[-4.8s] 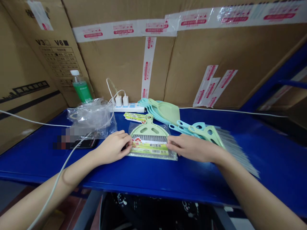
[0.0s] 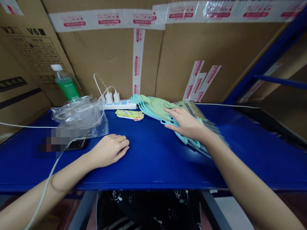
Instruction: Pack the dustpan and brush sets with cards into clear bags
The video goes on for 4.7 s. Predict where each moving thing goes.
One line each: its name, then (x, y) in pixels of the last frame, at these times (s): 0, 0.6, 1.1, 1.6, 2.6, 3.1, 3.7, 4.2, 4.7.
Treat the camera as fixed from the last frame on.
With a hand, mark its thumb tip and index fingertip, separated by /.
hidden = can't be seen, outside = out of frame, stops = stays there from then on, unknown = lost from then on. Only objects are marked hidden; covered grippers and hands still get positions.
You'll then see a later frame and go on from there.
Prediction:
green dustpan: (158, 106) (158, 106) (158, 106) (159, 105) (141, 124) (149, 149) stops
green brush with gray bristles: (201, 131) (204, 133) (202, 133) (200, 131) (189, 131) (156, 130) (146, 139) (148, 145) (147, 144)
left hand: (128, 146)/(123, 151) (131, 143)/(127, 147) (152, 123)/(157, 116) (156, 114)/(156, 116) (135, 140)/(136, 142) (142, 158)/(148, 157) (121, 124)/(119, 130) (123, 126)/(123, 133) (126, 128)/(128, 134)
right hand: (165, 124)/(160, 111) (179, 125)/(179, 122) (171, 120)/(169, 117) (167, 121)/(164, 116) (155, 130)/(148, 120) (132, 133)/(128, 123) (120, 136)/(120, 130) (130, 145)/(127, 128) (134, 152)/(127, 130)

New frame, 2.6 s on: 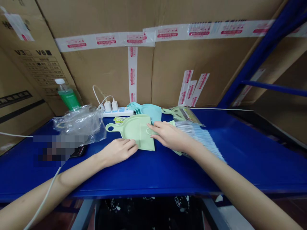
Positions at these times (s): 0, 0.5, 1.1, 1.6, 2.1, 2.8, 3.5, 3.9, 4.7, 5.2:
green dustpan: (137, 131) (144, 155) (142, 154) (143, 154) (143, 155) (146, 156) stops
green brush with gray bristles: (178, 136) (149, 136) (140, 145) (142, 150) (141, 150) (141, 152) stops
left hand: (131, 146)/(133, 148) (137, 164)/(143, 163) (118, 131)/(117, 137) (120, 133)/(121, 140) (123, 136)/(125, 141) (127, 139)/(126, 145) (128, 140)/(126, 147) (128, 142)/(129, 145) (128, 143)/(129, 147) (126, 146)/(126, 152)
right hand: (150, 136)/(144, 127) (129, 139)/(125, 130) (117, 143)/(118, 137) (126, 151)/(124, 135) (130, 158)/(124, 137) (131, 156)/(126, 136) (132, 156)/(126, 137) (131, 156)/(126, 138) (142, 139)/(136, 130) (160, 134)/(147, 130)

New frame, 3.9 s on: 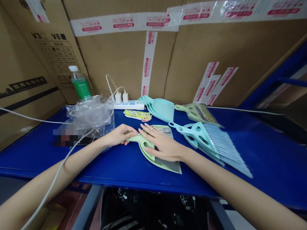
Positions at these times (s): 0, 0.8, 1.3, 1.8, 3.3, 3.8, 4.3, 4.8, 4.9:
green brush with gray bristles: (155, 147) (155, 148) (154, 147) (149, 149) stops
yellow-green printed card: hidden hidden hidden hidden (160, 135) (159, 150) stops
left hand: (139, 135)/(140, 138) (139, 136)/(140, 140) (138, 139)/(136, 145) (130, 140)/(128, 145) stops
right hand: (143, 150)/(136, 131) (153, 134)/(146, 124) (173, 129)/(158, 124) (167, 125)/(157, 123) (157, 142)/(162, 149) (158, 160)/(149, 138) (158, 167)/(147, 136) unknown

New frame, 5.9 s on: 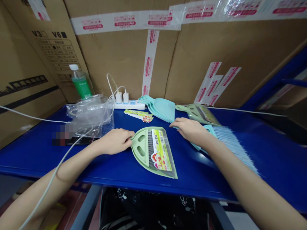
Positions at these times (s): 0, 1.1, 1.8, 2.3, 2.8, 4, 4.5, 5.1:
green dustpan: (152, 151) (152, 151) (152, 152) (152, 154) (152, 145) stops
green brush with gray bristles: (148, 148) (148, 148) (149, 148) (148, 149) (148, 142) stops
yellow-green printed card: (160, 151) (160, 151) (161, 151) (160, 154) (159, 145) stops
left hand: (131, 140)/(127, 144) (130, 140)/(127, 144) (132, 139)/(128, 143) (131, 139)/(129, 143) (131, 135)/(128, 141) (129, 136)/(128, 141) (130, 135)/(129, 141) (128, 131)/(128, 134)
right hand: (179, 127)/(168, 128) (171, 128)/(165, 126) (162, 130)/(156, 128) (161, 128)/(159, 132) (160, 130)/(154, 120) (159, 138)/(155, 130) stops

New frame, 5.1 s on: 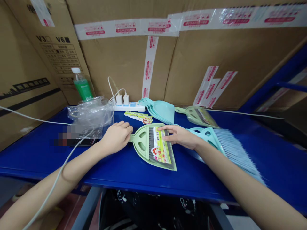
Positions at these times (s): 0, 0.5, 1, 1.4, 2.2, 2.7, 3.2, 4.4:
clear plastic bag: hidden (95, 119) (97, 126) (111, 138) (118, 137) (119, 141) (124, 142) (131, 144)
left hand: (128, 132)/(128, 135) (107, 123)/(110, 124) (106, 127)/(110, 128) (117, 136)/(120, 139) (122, 132)/(129, 126) (126, 134)/(132, 126) (133, 134)/(140, 127) (116, 127)/(120, 121)
right hand: (160, 139)/(156, 131) (160, 139)/(156, 132) (160, 137)/(156, 129) (164, 134)/(159, 126) (163, 134)/(159, 126) (163, 135)/(158, 126) (161, 136)/(156, 128) (160, 136)/(155, 128)

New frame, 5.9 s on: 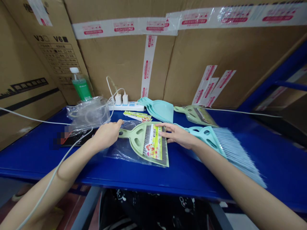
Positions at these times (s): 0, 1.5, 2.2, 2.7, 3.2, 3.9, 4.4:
green dustpan: (147, 143) (132, 142) (132, 142) (133, 141) (136, 141) (139, 143) (142, 144)
green brush with gray bristles: (143, 140) (129, 140) (130, 140) (131, 136) (132, 135) (135, 136) (140, 138)
yellow-green printed card: (154, 142) (139, 141) (140, 141) (141, 138) (142, 138) (145, 143) (146, 148)
clear plastic bag: (138, 144) (136, 145) (136, 145) (137, 144) (138, 146) (141, 148) (143, 151)
left hand: (115, 129)/(120, 124) (104, 126)/(108, 129) (128, 134)/(131, 133) (140, 167)/(148, 160) (134, 165)/(146, 173) (137, 169)/(143, 188) (130, 166)/(132, 185)
right hand: (156, 134)/(153, 128) (157, 134)/(155, 130) (159, 131)/(154, 128) (158, 132)/(151, 131) (161, 133)/(159, 134) (161, 133)/(155, 133) (172, 145)/(169, 143)

